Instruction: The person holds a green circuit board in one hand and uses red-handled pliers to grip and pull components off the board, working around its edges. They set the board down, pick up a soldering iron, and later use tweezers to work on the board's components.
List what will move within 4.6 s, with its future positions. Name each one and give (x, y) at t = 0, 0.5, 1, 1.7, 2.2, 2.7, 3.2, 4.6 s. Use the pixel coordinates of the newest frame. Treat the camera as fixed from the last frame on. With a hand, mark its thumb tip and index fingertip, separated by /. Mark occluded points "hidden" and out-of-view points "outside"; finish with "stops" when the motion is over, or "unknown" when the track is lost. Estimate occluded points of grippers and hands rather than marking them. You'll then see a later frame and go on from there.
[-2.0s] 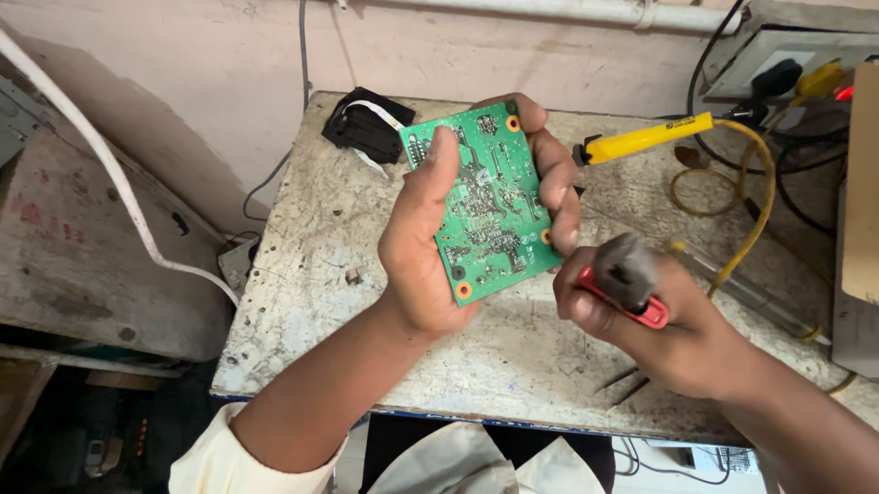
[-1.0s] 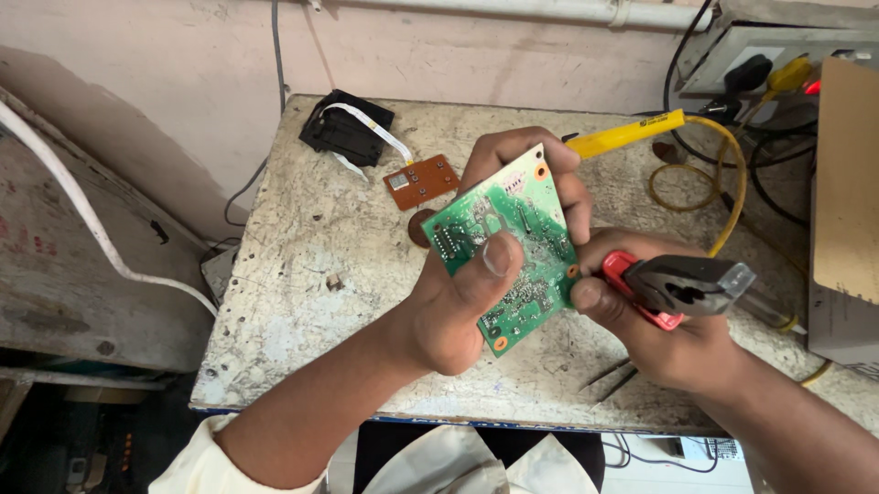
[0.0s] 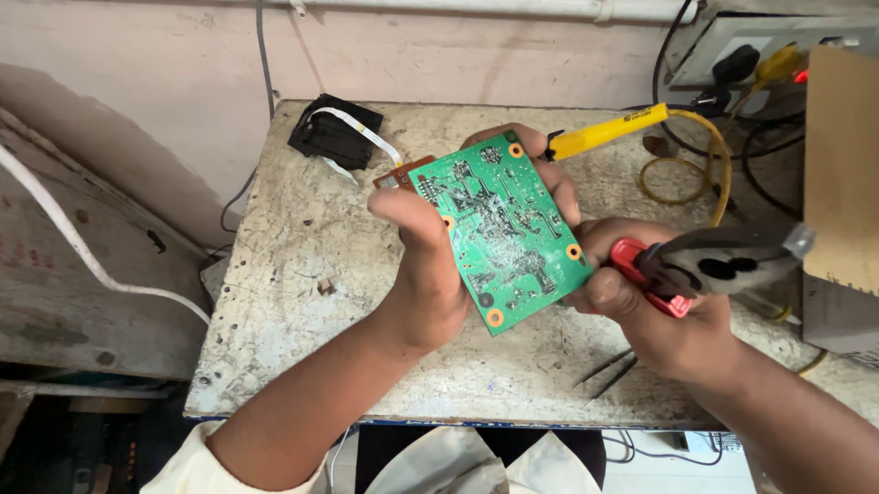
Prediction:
green circuit board: (500, 231) (507, 231) (507, 232) (456, 198) (445, 220) (433, 228) (363, 192) (383, 205)
red-handled pliers: (681, 270) (690, 271) (689, 275) (629, 172) (599, 168) (683, 138) (828, 265) (844, 258)
yellow soldering iron: (585, 139) (585, 139) (585, 139) (585, 139) (598, 135) (645, 116) (794, 323) (783, 349)
left hand: (387, 211)/(540, 161) (383, 191)/(542, 173) (391, 194)/(545, 169) (338, 210)/(476, 97) (328, 281)/(474, 113) (329, 273)/(471, 120) (260, 281)/(365, 86) (308, 293)/(406, 92)
right hand: (593, 283)/(581, 281) (601, 287)/(585, 283) (600, 286)/(588, 283) (599, 179)/(640, 184) (594, 187)/(620, 177) (630, 133)/(655, 114) (809, 268)/(813, 238) (841, 329)/(858, 310)

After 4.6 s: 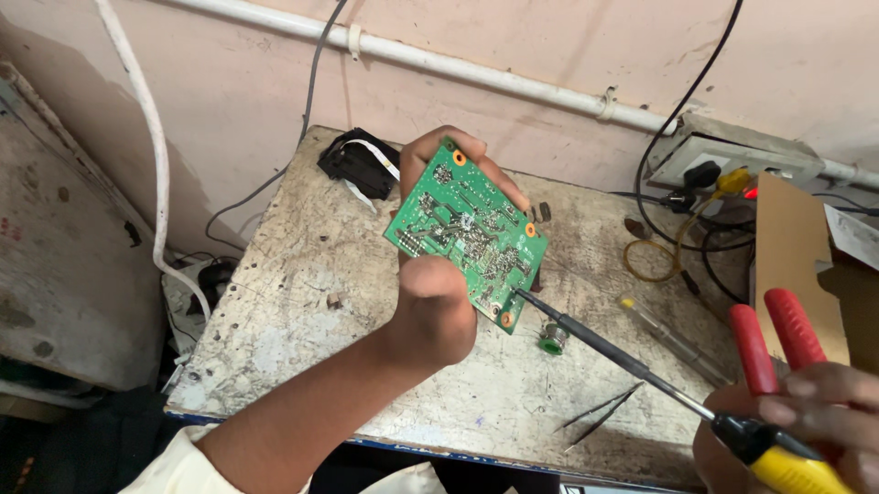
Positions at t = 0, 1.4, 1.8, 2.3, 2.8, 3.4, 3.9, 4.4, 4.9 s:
green circuit board: (466, 236) (477, 245) (475, 244) (478, 256) (486, 262) (489, 264) stops
red-handled pliers: (777, 351) (809, 380) (815, 379) (778, 329) (757, 325) stops
yellow soldering iron: (728, 425) (689, 426) (713, 431) (786, 381) (773, 373) stops
left hand: (424, 292)/(482, 152) (442, 327)/(482, 156) (434, 322)/(484, 153) (436, 341)/(492, 165) (452, 364)/(496, 175) (472, 364)/(498, 176) (476, 372)/(498, 177) (485, 373)/(501, 174) (478, 359)/(501, 176)
right hand: (774, 414)/(788, 398) (691, 422)/(720, 447) (702, 436)/(740, 438) (698, 355)/(749, 356) (700, 358)/(750, 362) (700, 359)/(747, 366) (705, 361)/(750, 368) (704, 356)/(747, 366) (707, 354)/(748, 362)

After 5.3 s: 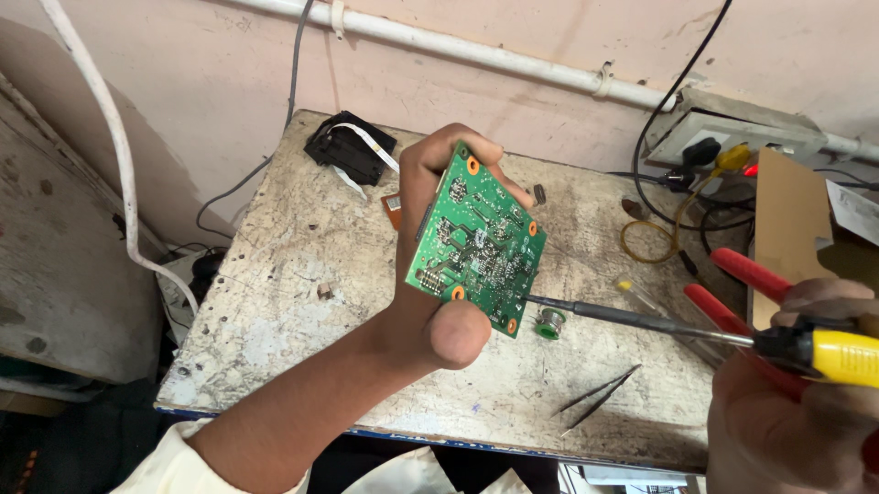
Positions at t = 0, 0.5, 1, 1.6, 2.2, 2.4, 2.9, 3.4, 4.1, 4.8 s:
green circuit board: (478, 243) (475, 239) (467, 234) (468, 232) (469, 233) (467, 232) (467, 234) (472, 222) (480, 231) (511, 254)
red-handled pliers: (750, 303) (750, 302) (734, 302) (734, 301) (739, 299) (740, 298) (739, 299) (815, 254) (632, 242) (631, 273)
yellow soldering iron: (772, 344) (770, 343) (759, 338) (756, 338) (754, 344) (751, 339) (750, 340) (767, 184) (577, 189) (577, 189)
left hand: (454, 343)/(489, 150) (454, 334)/(485, 149) (427, 329)/(481, 146) (423, 323)/(481, 144) (430, 320)/(485, 142) (424, 321)/(482, 141) (427, 320)/(485, 136) (440, 303)/(479, 130) (450, 307)/(485, 144) (486, 284)/(539, 176)
right hand: (708, 331)/(749, 342) (718, 329)/(759, 342) (719, 329)/(759, 343) (723, 326)/(759, 342) (730, 323)/(763, 342) (731, 321)/(764, 341) (733, 316)/(765, 337) (769, 200)/(836, 206) (587, 251)/(597, 241) (610, 232)/(636, 229)

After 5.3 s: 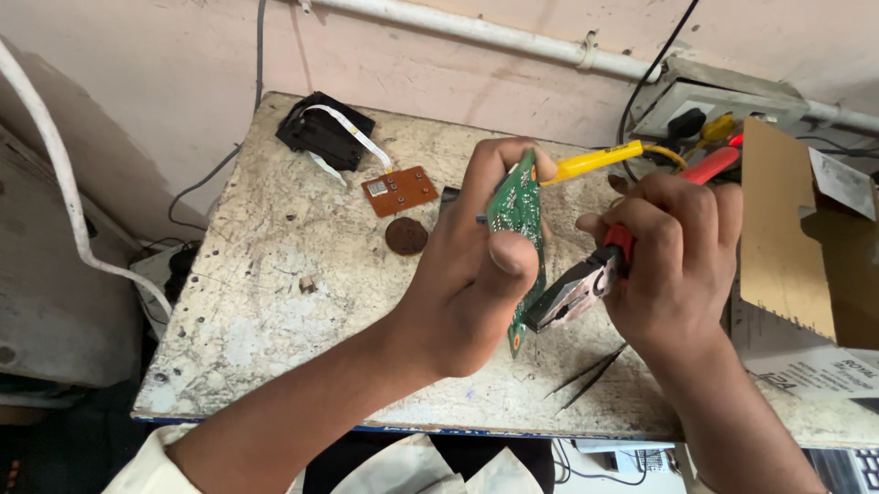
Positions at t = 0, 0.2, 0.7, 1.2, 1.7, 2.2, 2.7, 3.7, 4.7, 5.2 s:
red-handled pliers: (613, 252) (612, 250) (605, 253) (596, 267) (602, 279) (594, 275) (596, 275) (594, 280) (606, 287) (592, 284)
left hand: (515, 249)/(546, 176) (520, 233)/(544, 187) (515, 216)/(543, 185) (521, 213)/(542, 206) (551, 197)/(550, 212) (516, 186)/(549, 192) (509, 186)/(548, 187) (508, 195)/(540, 187) (479, 192)/(544, 173) (488, 202)/(555, 180)
right hand: (589, 202)/(622, 207) (583, 207)/(623, 210) (574, 222)/(623, 220) (564, 221)/(617, 230) (575, 225)/(626, 245) (586, 251)/(608, 226) (607, 265)/(609, 229) (595, 285)/(603, 242) (587, 265)/(623, 257) (592, 280)/(602, 229)

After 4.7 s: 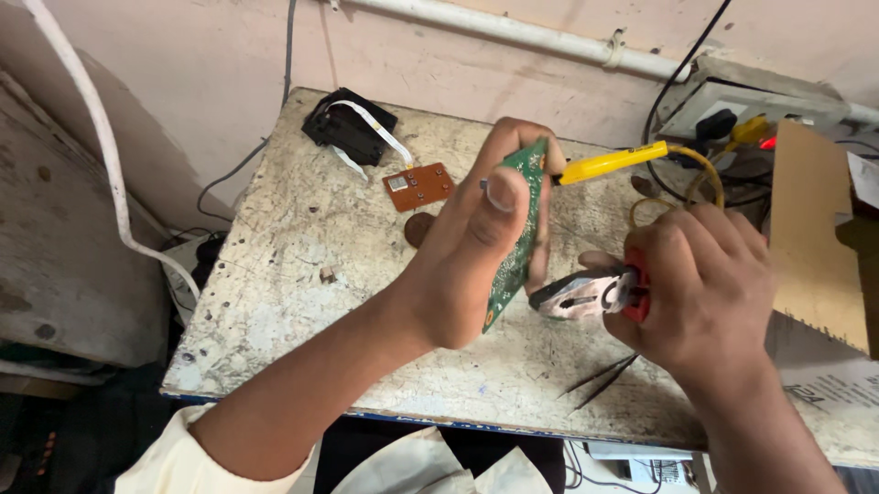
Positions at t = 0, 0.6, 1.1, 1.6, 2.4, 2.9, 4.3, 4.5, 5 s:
green circuit board: (518, 236) (525, 242) (522, 242) (520, 230) (525, 229) (527, 228) (526, 237) (557, 259) (587, 300)
red-handled pliers: (624, 288) (609, 285) (609, 282) (605, 284) (606, 288) (606, 291) (659, 290) (682, 278) (680, 283)
left hand: (494, 185)/(563, 171) (502, 196)/(574, 178) (510, 187)/(571, 176) (516, 190)/(558, 180) (545, 202)/(558, 178) (549, 205)/(560, 175) (465, 241)/(566, 159) (612, 384)/(607, 184) (603, 300)/(607, 282)
right hand: (604, 266)/(642, 258) (609, 281)/(621, 230) (599, 286)/(624, 238) (602, 292)/(619, 241) (595, 272)/(621, 254) (602, 276)/(625, 263) (599, 306)/(587, 276) (624, 282)/(622, 253) (602, 280)/(625, 256)

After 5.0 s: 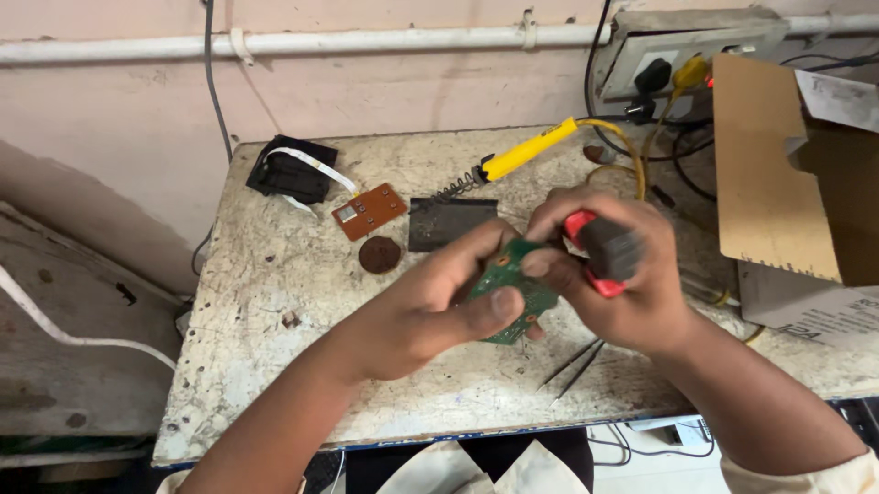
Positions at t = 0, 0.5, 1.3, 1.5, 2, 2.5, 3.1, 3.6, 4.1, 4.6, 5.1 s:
green circuit board: (511, 291) (446, 240) (302, 194) (314, 282) (457, 367) (477, 391) (479, 387) (482, 384) stops
red-handled pliers: (602, 252) (575, 192) (545, 281) (558, 297) (639, 378) (647, 388) (631, 384) (613, 402) (595, 396) (609, 394) (642, 381)
left hand: (500, 293)/(535, 267) (457, 233)/(493, 185) (389, 211)/(312, 104) (389, 286)/(323, 214) (403, 342)/(468, 283) (416, 381)/(518, 321) (429, 383)/(511, 315) (432, 391)/(509, 314) (442, 387)/(504, 303) (449, 382)/(512, 307) (442, 376)/(521, 313)
right hand: (529, 267)/(542, 239) (536, 246)/(539, 189) (687, 289)/(564, 224) (767, 353)/(652, 255) (788, 420)/(768, 364) (796, 425)/(756, 412) (730, 394)/(749, 398) (692, 442)/(734, 446) outside/(711, 425) (693, 415)/(719, 421) (815, 465)/(767, 430)

